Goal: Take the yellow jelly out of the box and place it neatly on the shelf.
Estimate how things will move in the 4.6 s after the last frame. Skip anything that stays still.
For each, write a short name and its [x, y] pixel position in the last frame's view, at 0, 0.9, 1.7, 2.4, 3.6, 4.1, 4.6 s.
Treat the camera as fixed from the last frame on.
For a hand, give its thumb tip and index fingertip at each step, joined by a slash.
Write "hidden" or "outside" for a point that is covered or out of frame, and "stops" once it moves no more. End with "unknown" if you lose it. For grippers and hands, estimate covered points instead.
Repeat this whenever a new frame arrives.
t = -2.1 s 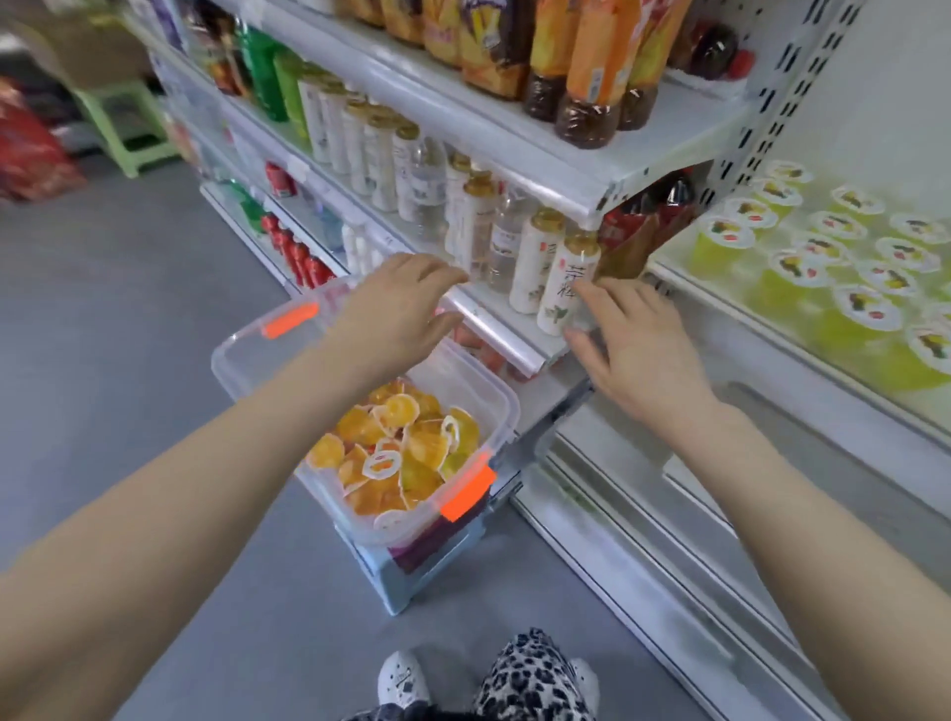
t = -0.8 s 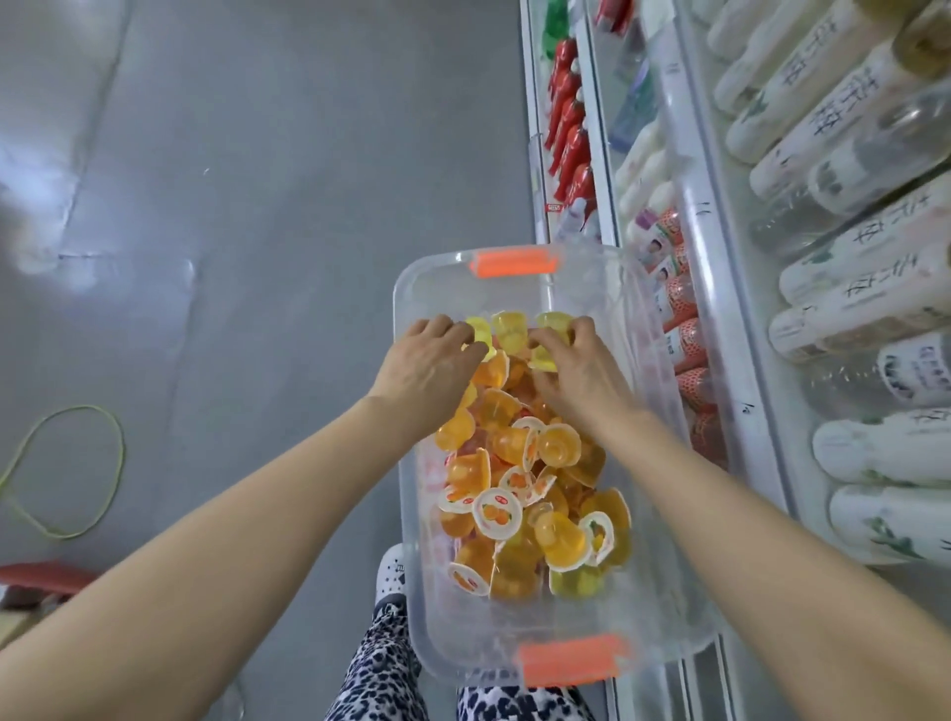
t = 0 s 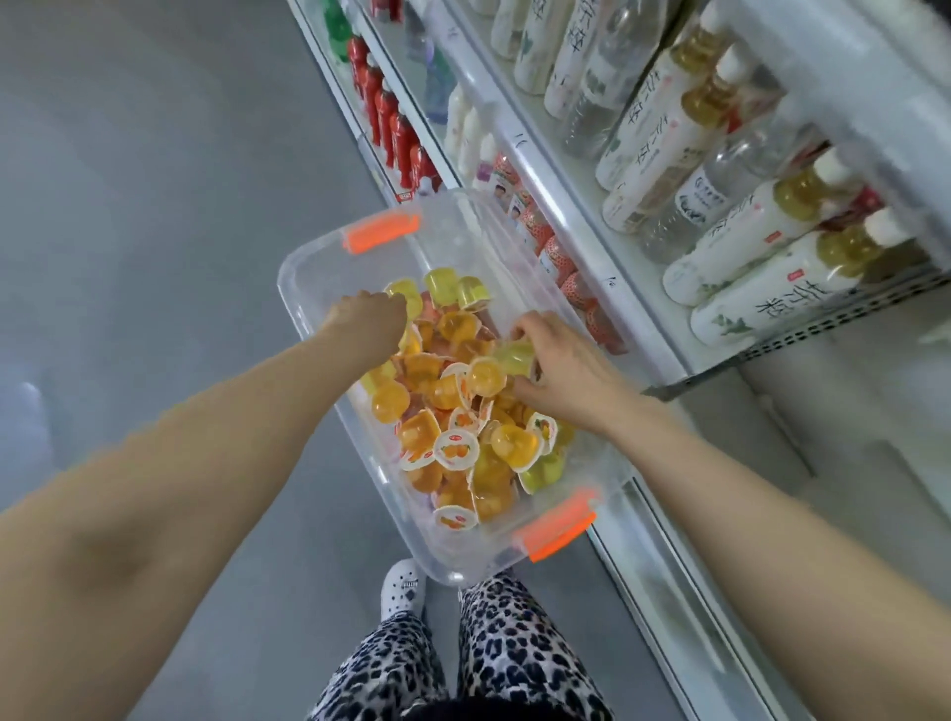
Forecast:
yellow jelly cup: [514, 357] outside outside outside outside hidden hidden
yellow jelly cup: hidden [868, 530] outside outside outside stops
left hand: [382, 336]/[385, 310] [893, 636]/[912, 537] outside outside outside outside [485, 355]/[481, 319]
right hand: [515, 381]/[517, 340] outside outside outside outside outside [682, 453]/[705, 395]

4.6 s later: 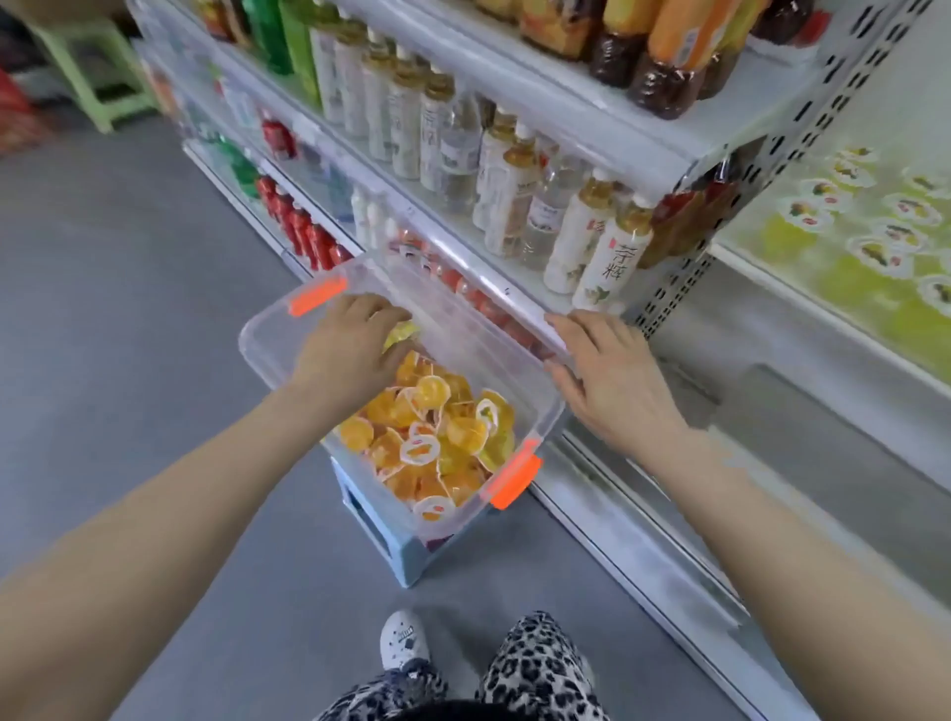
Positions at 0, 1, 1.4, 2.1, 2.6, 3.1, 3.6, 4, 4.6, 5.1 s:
yellow jelly cup: [390, 335] [390, 335] hidden hidden hidden [453, 358] [675, 348] outside outside outside
yellow jelly cup: hidden hidden hidden hidden hidden [350, 350] [535, 329] outside outside outside
left hand: [407, 341]/[398, 320] [326, 362]/[325, 348] [335, 353]/[353, 328] [337, 355]/[344, 339] [353, 385]/[348, 357] [365, 369]/[358, 330] [542, 354]/[541, 300] [925, 361]/[943, 279] outside outside
right hand: [552, 358]/[557, 320] [404, 339]/[388, 335] [426, 345]/[408, 337] [428, 354]/[396, 343] [419, 356]/[393, 349] [427, 372]/[436, 339] [647, 370]/[675, 322] outside outside outside

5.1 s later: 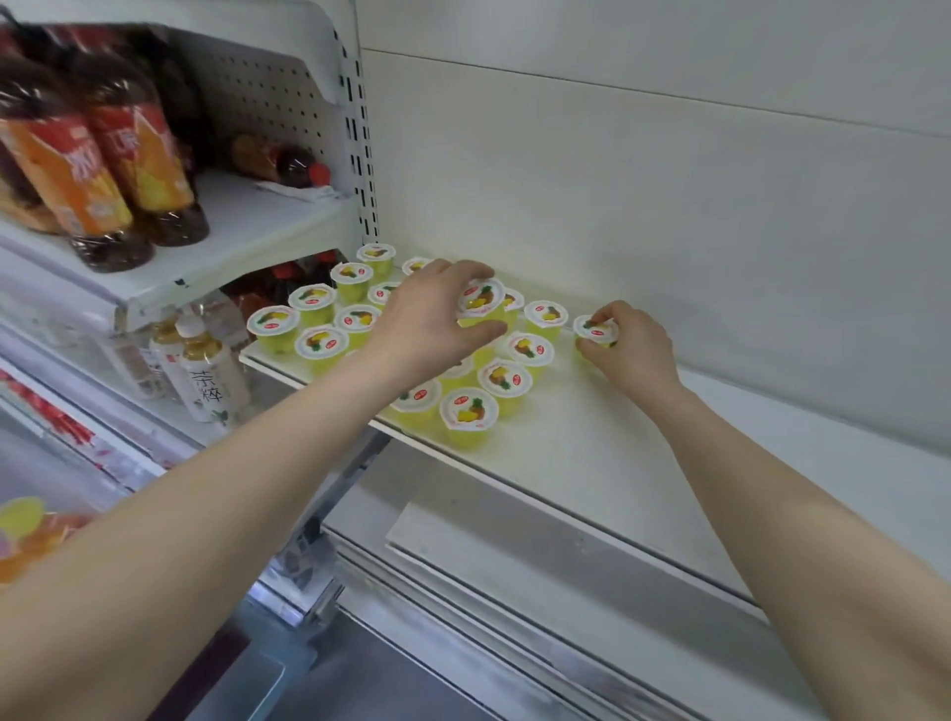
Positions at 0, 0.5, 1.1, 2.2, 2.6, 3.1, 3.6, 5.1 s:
yellow jelly cup: [480, 300] [559, 321] [591, 373] [579, 369] stops
yellow jelly cup: [7, 518] [7, 518] [7, 518] [7, 518] [7, 518] [7, 518] [9, 516] [38, 487]
left hand: [503, 323]/[488, 271] [571, 345]/[572, 295] [599, 392]/[599, 345] [27, 402]/[43, 353] outside outside outside outside
right hand: [580, 344]/[595, 327] [610, 335]/[618, 306] [639, 343]/[651, 308] [140, 388]/[169, 330] outside outside outside [21, 517]/[34, 469]

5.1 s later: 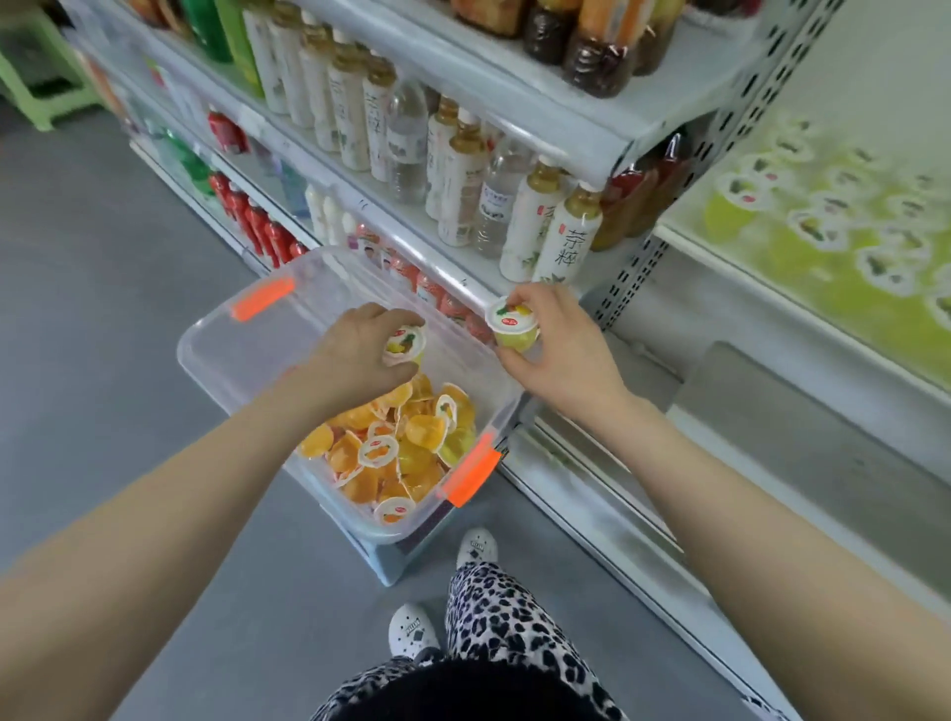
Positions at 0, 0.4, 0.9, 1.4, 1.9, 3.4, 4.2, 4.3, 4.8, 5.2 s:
yellow jelly cup: [513, 324] [830, 320] outside outside outside hidden hidden hidden hidden hidden
yellow jelly cup: [403, 345] [643, 321] outside outside outside hidden hidden hidden hidden hidden
left hand: [413, 368]/[417, 324] [669, 350]/[664, 299] outside outside outside outside/[918, 232] [336, 404]/[329, 389] [335, 416]/[326, 402] [335, 412]/[330, 397] [422, 456]/[427, 431]
right hand: [503, 349]/[512, 306] [795, 354]/[837, 304] outside outside outside outside [456, 398]/[441, 364] [457, 411]/[434, 383] [410, 395]/[422, 393] [456, 407]/[439, 407]

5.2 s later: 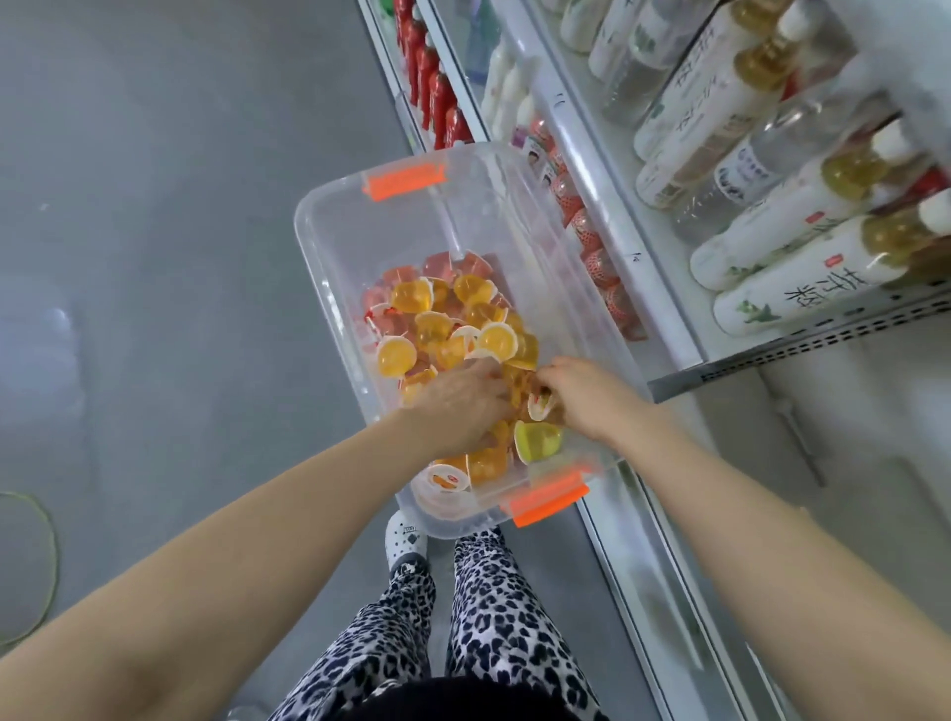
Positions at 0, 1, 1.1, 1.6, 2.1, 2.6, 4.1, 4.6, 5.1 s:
yellow jelly cup: [536, 440] [536, 440] [536, 440] [536, 440] [530, 438] [596, 404] outside outside outside
yellow jelly cup: hidden [539, 355] [539, 355] [539, 355] [529, 328] [512, 313] outside outside outside
left hand: [497, 441]/[513, 412] [471, 424]/[503, 409] [468, 433]/[505, 415] [536, 355]/[550, 316] [529, 349]/[532, 305] [514, 350]/[526, 286] outside outside outside
right hand: [556, 402]/[537, 391] [563, 425]/[553, 416] [571, 417]/[553, 414] [572, 428]/[559, 437] [544, 439]/[545, 426] [574, 423]/[595, 365] outside outside outside

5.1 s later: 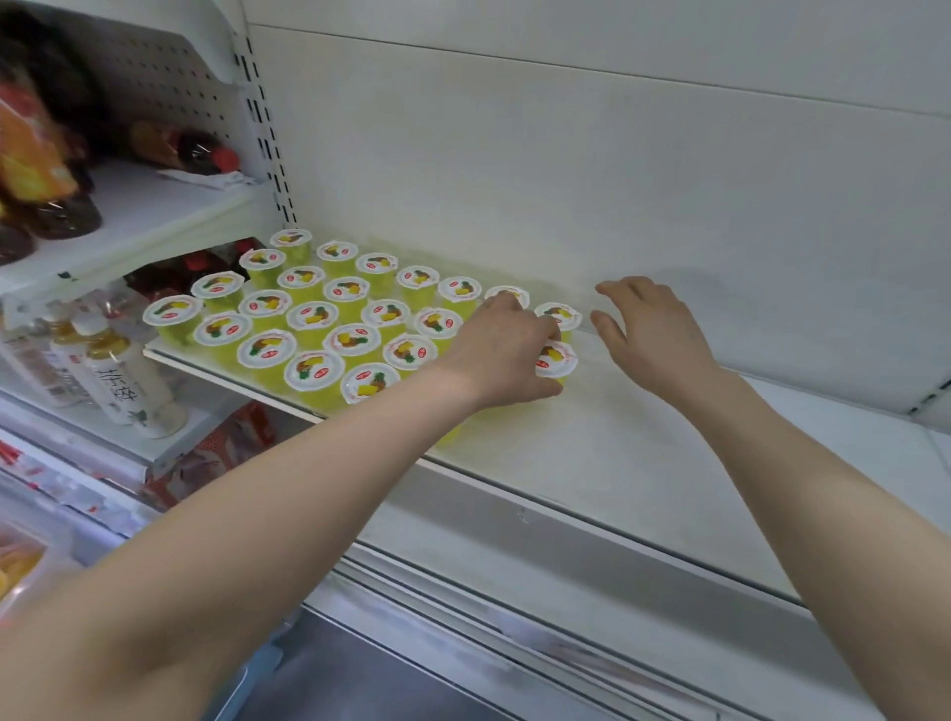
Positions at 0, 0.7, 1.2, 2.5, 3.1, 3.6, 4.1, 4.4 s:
yellow jelly cup: hidden hidden hidden outside outside outside outside [100, 364]
left hand: [558, 381]/[552, 333] [560, 364]/[546, 313] [294, 321]/[294, 284] outside outside outside outside outside/[18, 378]
right hand: [601, 314]/[606, 290] [604, 303]/[609, 275] [375, 298]/[386, 258] outside [1, 584]/outside outside outside [75, 397]/[98, 353]

